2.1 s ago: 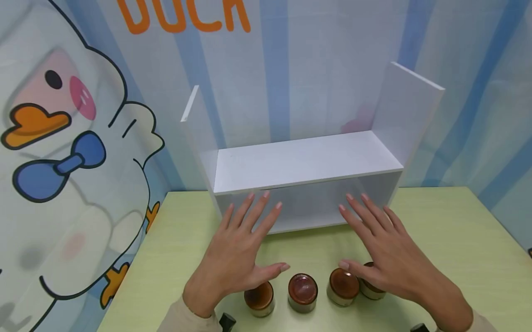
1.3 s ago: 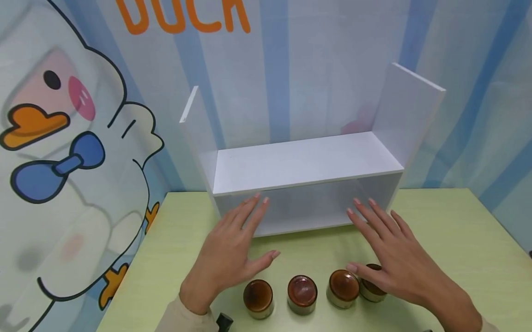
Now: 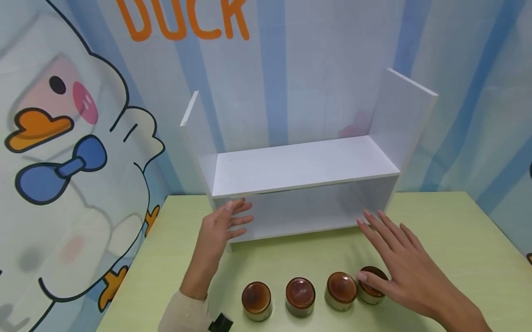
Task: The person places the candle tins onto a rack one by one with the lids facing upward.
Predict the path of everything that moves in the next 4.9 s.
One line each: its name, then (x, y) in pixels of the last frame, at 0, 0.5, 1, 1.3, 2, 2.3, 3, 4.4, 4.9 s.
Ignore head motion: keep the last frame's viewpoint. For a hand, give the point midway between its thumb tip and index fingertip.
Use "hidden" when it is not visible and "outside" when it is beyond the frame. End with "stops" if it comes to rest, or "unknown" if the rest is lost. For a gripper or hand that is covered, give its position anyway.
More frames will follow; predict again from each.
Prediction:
left hand: (242, 198) (232, 193) (229, 190) stops

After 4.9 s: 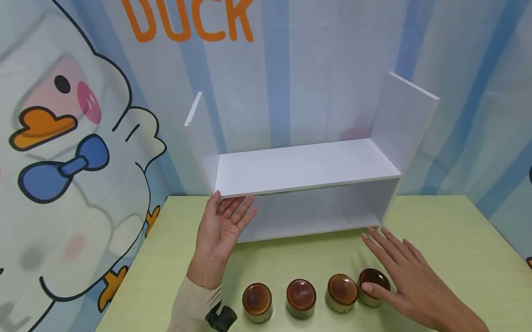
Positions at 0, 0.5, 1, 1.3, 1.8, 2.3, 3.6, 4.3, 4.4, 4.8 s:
right hand: (356, 252) (357, 253) (358, 254) (359, 256) (359, 258) (358, 261) (363, 275) stops

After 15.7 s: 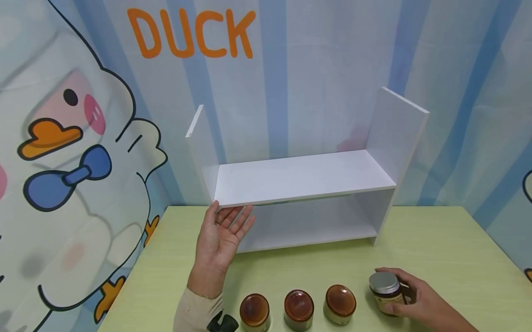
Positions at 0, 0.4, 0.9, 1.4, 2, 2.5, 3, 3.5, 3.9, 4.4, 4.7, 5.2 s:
amber candle jar with silver lid: (387, 292) (385, 292) (385, 292) (386, 290) (387, 290) (383, 290) (384, 290) (386, 289) (384, 290) (386, 283) (386, 279) (382, 264)
right hand: (372, 273) (371, 273) (372, 272) (374, 273) (374, 272) (372, 272) (372, 273) (375, 273) (373, 272) (374, 266) (374, 261) (372, 248)

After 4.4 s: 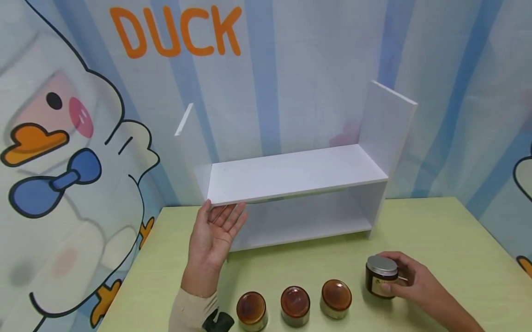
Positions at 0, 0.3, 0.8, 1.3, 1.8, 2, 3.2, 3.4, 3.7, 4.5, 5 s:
amber candle jar with silver lid: (382, 277) (381, 272) (377, 257) (373, 247) (369, 232) (368, 227) (360, 201) (359, 197) (358, 189) (355, 178) (354, 171)
right hand: (370, 260) (370, 255) (367, 243) (364, 234) (361, 221) (359, 216) (353, 193) (352, 189) (349, 182) (348, 172) (346, 165)

